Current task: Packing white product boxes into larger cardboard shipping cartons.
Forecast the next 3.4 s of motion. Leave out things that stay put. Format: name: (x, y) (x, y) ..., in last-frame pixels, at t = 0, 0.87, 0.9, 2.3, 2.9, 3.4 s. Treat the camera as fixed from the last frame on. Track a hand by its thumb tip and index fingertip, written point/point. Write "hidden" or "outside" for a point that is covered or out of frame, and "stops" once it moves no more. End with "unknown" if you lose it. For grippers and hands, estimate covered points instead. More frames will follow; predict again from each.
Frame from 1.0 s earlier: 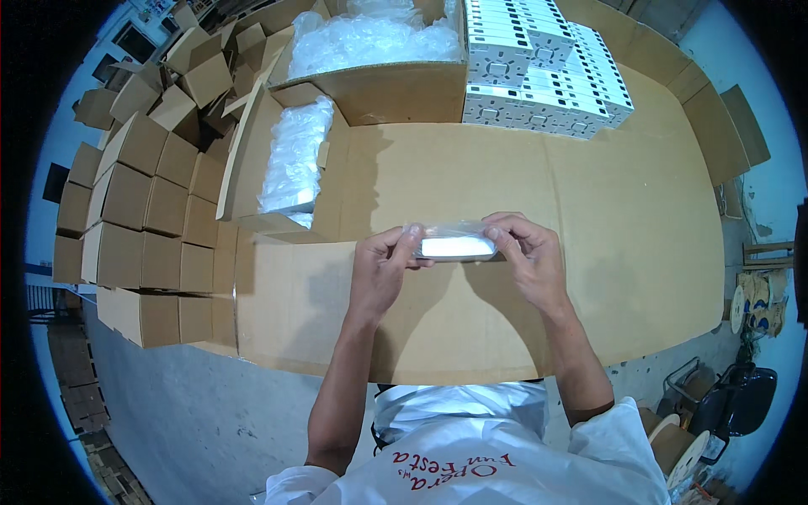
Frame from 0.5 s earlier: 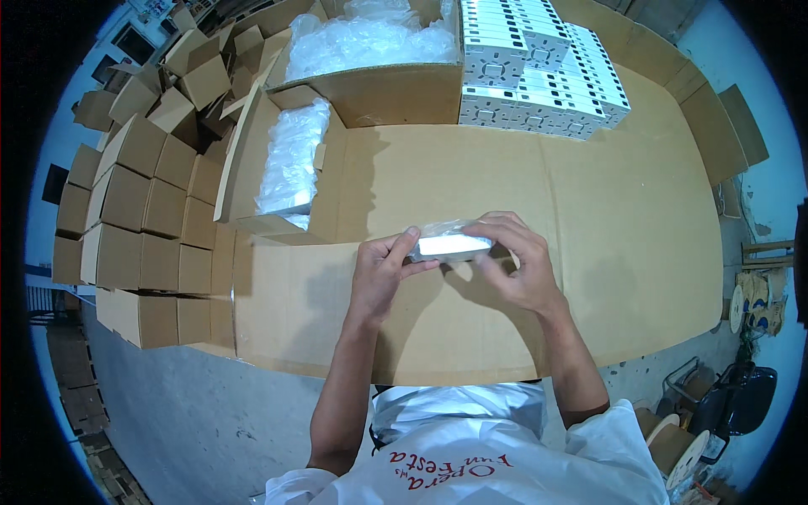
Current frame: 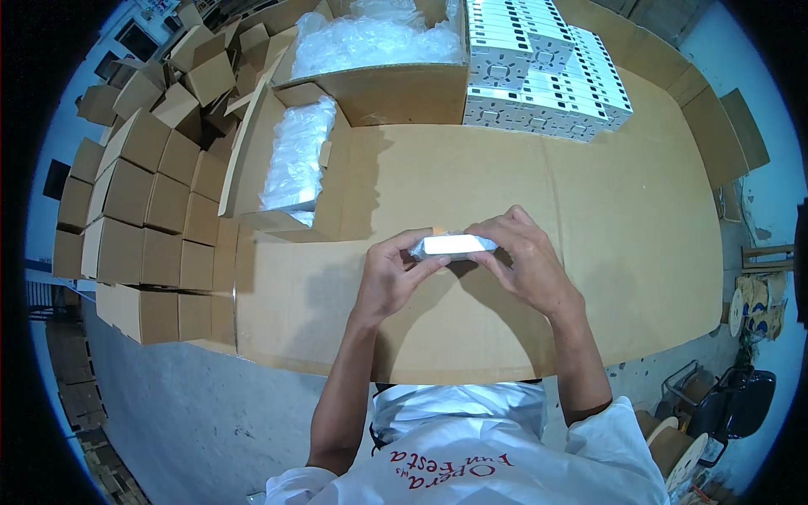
white product box in clear plastic bag: (453, 245) (263, 209) (261, 212) (240, 236) (245, 239) (248, 250)
left hand: (440, 259)/(436, 231) (360, 320)/(342, 292) (359, 320)/(342, 293) (357, 312)/(349, 294) stops
right hand: (477, 258)/(473, 236) (289, 219)/(294, 207) (286, 222)/(291, 210) (263, 235)/(262, 224) (289, 259)/(251, 229) (290, 288)/(247, 244)

